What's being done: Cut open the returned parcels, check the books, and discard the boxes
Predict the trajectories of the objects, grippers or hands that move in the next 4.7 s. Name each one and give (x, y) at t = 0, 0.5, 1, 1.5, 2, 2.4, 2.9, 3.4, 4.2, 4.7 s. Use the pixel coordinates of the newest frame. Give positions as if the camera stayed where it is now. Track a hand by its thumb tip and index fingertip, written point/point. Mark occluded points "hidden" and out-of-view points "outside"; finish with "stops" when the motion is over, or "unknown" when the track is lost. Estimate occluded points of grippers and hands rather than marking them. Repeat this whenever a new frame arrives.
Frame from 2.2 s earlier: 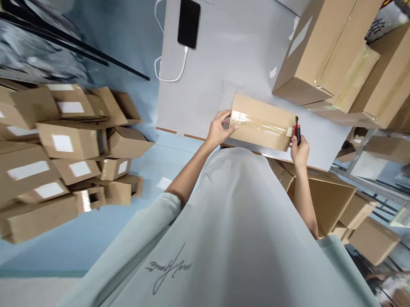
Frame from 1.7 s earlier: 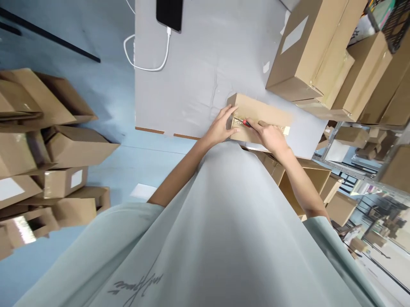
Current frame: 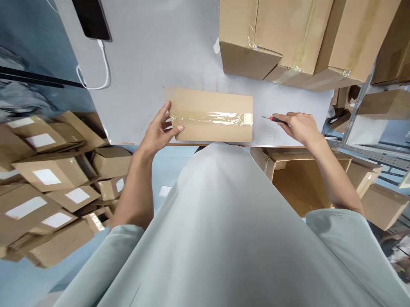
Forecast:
small taped cardboard box: (210, 116) (198, 119) (237, 116) (214, 111) (218, 110) (217, 111) (218, 113) (221, 116) (222, 114) (221, 112)
red and black utility knife: (277, 120) (248, 124) (273, 115) (248, 118) (195, 120) (190, 119) (191, 122) (190, 131) (267, 145) (260, 129)
left hand: (184, 130)/(169, 101) (156, 128)/(144, 104) (211, 121)/(209, 105) (195, 86)/(196, 73) (195, 87)/(195, 77) (196, 86)/(198, 76) (198, 90)/(199, 82) (195, 91)/(197, 83) (252, 127)/(257, 119) (249, 125)/(255, 119)
right hand: (278, 123)/(273, 118) (237, 121)/(243, 129) (259, 119)/(265, 130) (232, 131)/(247, 109) (184, 136)/(198, 113) (181, 137)/(192, 110) (188, 153)/(194, 124) (192, 157)/(195, 132) (264, 157)/(274, 139) (257, 146)/(265, 126)

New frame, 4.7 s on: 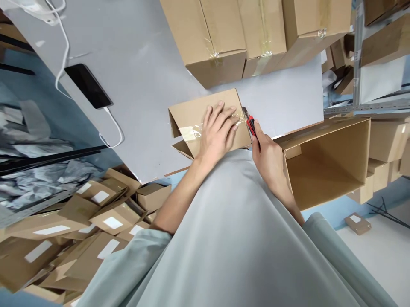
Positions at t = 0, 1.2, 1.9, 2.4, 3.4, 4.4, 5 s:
small taped cardboard box: (208, 125) (213, 131) (213, 128) (208, 132) (195, 123) (198, 132) (196, 130)
red and black utility knife: (250, 125) (256, 141) (263, 138) (276, 117) (269, 126) stops
left hand: (238, 126)/(243, 117) (243, 130)/(247, 124) (241, 128)/(243, 122) (187, 141)/(152, 128) unknown
right hand: (254, 142)/(255, 121) (253, 152)/(253, 129) (262, 156)/(263, 134) (275, 128)/(280, 116) (230, 120)/(231, 112) (213, 116)/(204, 107) (184, 76)/(187, 81)

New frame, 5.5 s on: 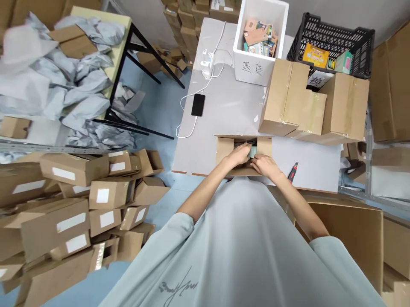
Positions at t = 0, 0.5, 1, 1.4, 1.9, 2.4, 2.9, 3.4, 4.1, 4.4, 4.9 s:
small taped cardboard box: (243, 154) (245, 154) (236, 146) stops
green and pink product box: (252, 153) (263, 152) (249, 145) (242, 149) (234, 153) (234, 148) (238, 142) (280, 145) (306, 150) (316, 153) (293, 141)
left hand: (247, 157)/(252, 147) (253, 158)/(259, 148) (225, 153)/(220, 143) (219, 155)/(217, 147) (219, 152)/(226, 152) (235, 172)/(240, 151) (240, 161)/(240, 143) (259, 159)/(254, 143) (279, 164)/(268, 141) (275, 158)/(272, 145) (273, 160)/(266, 147)
right hand: (252, 164)/(253, 166) (269, 164)/(264, 163) (264, 157)/(267, 142) (273, 145)/(267, 136) (275, 151)/(272, 137) (262, 153)/(263, 141) (260, 159)/(260, 150) (274, 157)/(273, 141) (289, 161)/(287, 146) (296, 160)/(287, 147) (288, 153)/(285, 139)

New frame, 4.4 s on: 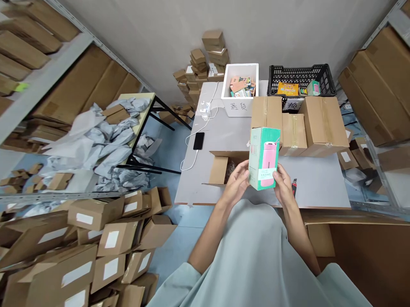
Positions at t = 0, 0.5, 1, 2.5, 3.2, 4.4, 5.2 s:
green and pink product box: (264, 159) (259, 155) (258, 154) (259, 157) (262, 165) (272, 187) (288, 151)
left hand: (251, 172)/(252, 161) (252, 175)/(248, 165) (253, 175)/(246, 163) (238, 182)/(226, 166) (225, 191)/(221, 173) (253, 161)/(255, 158) (288, 151)/(283, 150)
right hand: (271, 171)/(267, 161) (265, 167)/(265, 155) (255, 169)/(263, 152) (234, 176)/(257, 151) (221, 179)/(256, 161) (270, 181)/(275, 166) (288, 157)/(290, 146)

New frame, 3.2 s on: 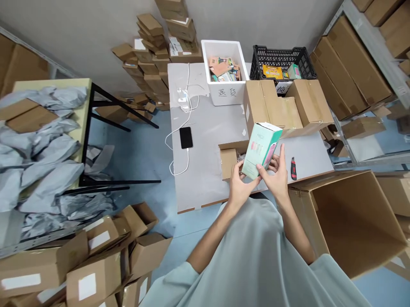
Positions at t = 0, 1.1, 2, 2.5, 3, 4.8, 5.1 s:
green and pink product box: (261, 151) (272, 169) (279, 134) (289, 69) stops
left hand: (263, 176)/(247, 162) (275, 144)/(270, 142) (303, 130)/(291, 130) (326, 76)/(312, 74) (213, 165)/(209, 169) (163, 244)/(162, 245) (214, 184)/(213, 185)
right hand: (258, 165)/(282, 142) (286, 161)/(287, 146) (301, 135)/(297, 126) (322, 64)/(318, 73) (279, 159)/(275, 162) (216, 208)/(214, 209) (261, 179)/(258, 179)

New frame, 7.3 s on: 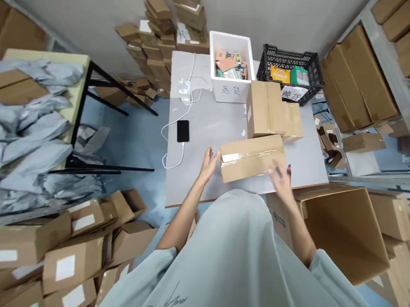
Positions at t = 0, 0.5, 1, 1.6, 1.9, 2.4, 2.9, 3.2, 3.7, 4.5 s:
long taped cardboard box with white label: (252, 159) (249, 158) (240, 167) (238, 165) (243, 168) (244, 169) (244, 171) (244, 165) (245, 165) (245, 169)
left hand: (220, 152)/(214, 148) (208, 172)/(219, 173) (201, 168)/(208, 169) (197, 186)/(208, 185) (205, 179)/(206, 175) (209, 179)/(208, 176) (206, 183)/(214, 185) (204, 176)/(212, 175) (206, 179)/(214, 180) (205, 174)/(211, 171)
right hand: (268, 171)/(270, 161) (289, 161)/(275, 161) (275, 159)/(268, 160) (278, 172)/(268, 173) (278, 169)/(276, 162) (280, 168)/(277, 167) unknown

